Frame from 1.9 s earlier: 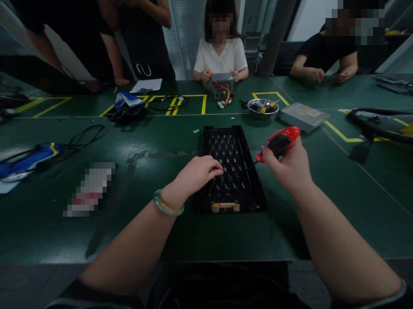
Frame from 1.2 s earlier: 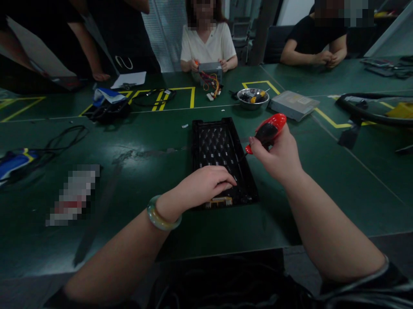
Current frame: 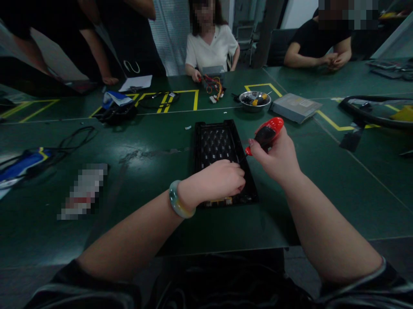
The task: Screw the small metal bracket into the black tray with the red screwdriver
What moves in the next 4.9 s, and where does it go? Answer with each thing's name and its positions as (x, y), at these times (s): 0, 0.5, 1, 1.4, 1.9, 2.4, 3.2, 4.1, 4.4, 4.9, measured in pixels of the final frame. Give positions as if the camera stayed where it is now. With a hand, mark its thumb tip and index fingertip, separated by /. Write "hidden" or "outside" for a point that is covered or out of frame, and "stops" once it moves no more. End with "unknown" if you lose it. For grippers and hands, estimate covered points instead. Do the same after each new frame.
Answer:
red and black screwdriver: (262, 140) (262, 140) (258, 142) (259, 142) (258, 142) (259, 143) (258, 144) (319, 137) (297, 147) (272, 155)
left hand: (242, 189)/(238, 190) (217, 171)/(217, 171) (214, 172)/(218, 173) (214, 174)/(223, 170) (216, 174)/(217, 174) (219, 173)/(220, 173) (235, 196)/(243, 197) (234, 196)/(239, 187) (234, 196)/(242, 182) (233, 195)/(243, 181)
right hand: (249, 143)/(260, 137) (249, 145)/(258, 137) (246, 148)/(254, 140) (246, 147)/(254, 138) (246, 148)/(253, 139) (246, 149)/(254, 139) (245, 149)/(253, 139) (305, 134)/(313, 132) (284, 145)/(287, 141) (256, 160)/(260, 151)

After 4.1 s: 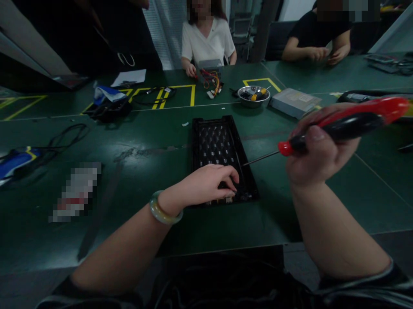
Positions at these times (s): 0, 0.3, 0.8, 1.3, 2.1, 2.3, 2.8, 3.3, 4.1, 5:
red and black screwdriver: (326, 130) (304, 142) (277, 151) (267, 150) (267, 152) (267, 151) (264, 148) (264, 149) (265, 142) (235, 153)
left hand: (235, 193)/(239, 185) (234, 194)/(242, 180) (233, 193)/(244, 179) (226, 165)/(229, 158) (206, 145)/(208, 145) (206, 146)/(209, 145) (207, 146)/(209, 145) (207, 147)/(209, 146) (207, 147)/(209, 146) (204, 144)/(207, 142)
right hand: (312, 128)/(319, 126) (289, 140)/(292, 136) (258, 157)/(263, 147) (247, 166)/(251, 140) (255, 177)/(253, 151) (285, 160)/(255, 150) (267, 152)/(248, 140) (250, 165)/(254, 139) (256, 140)/(260, 132) (237, 159)/(221, 149)

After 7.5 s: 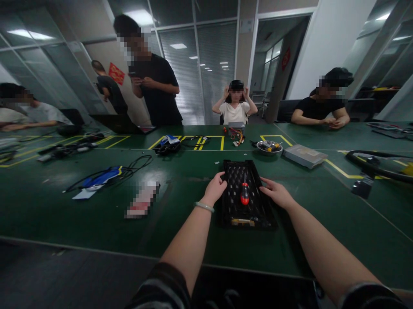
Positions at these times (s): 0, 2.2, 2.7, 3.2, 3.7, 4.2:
black plastic tray: (247, 193) (355, 213) (342, 206) (323, 195) stops
left hand: (225, 181)/(224, 173) (227, 177)/(227, 173) (227, 178)/(228, 175) (227, 179)/(227, 175) (239, 185)/(235, 171) (241, 189)/(243, 183)
right hand: (261, 187)/(260, 177) outside unknown

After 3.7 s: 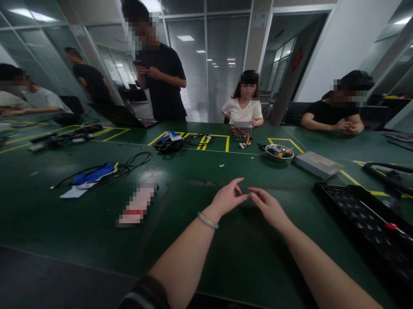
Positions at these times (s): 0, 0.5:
left hand: (249, 197)/(244, 179) (250, 201)/(253, 193)
right hand: (251, 193)/(247, 189) (249, 200)/(250, 203)

